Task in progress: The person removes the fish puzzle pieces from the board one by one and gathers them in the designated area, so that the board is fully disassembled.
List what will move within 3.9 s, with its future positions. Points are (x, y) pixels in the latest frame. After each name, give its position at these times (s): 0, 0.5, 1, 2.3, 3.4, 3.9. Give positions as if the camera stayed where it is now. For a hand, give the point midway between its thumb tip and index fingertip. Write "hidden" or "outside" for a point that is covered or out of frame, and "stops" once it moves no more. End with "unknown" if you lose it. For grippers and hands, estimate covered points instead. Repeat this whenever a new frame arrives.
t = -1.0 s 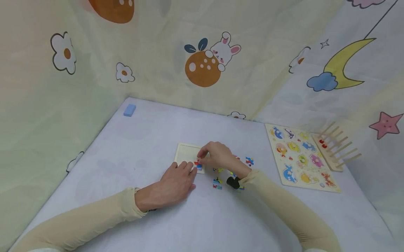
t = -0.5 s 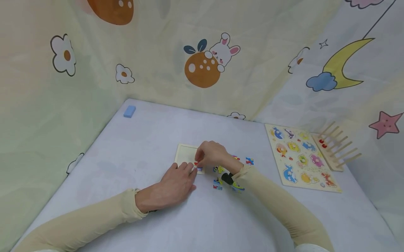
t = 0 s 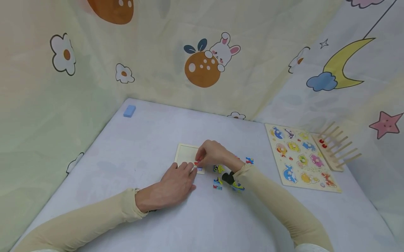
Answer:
red and blue jigsaw piece: (199, 166) (199, 165) (212, 161) (254, 186) stops
right hand: (198, 165) (199, 164) (213, 158) (254, 184) (254, 192) (248, 182)

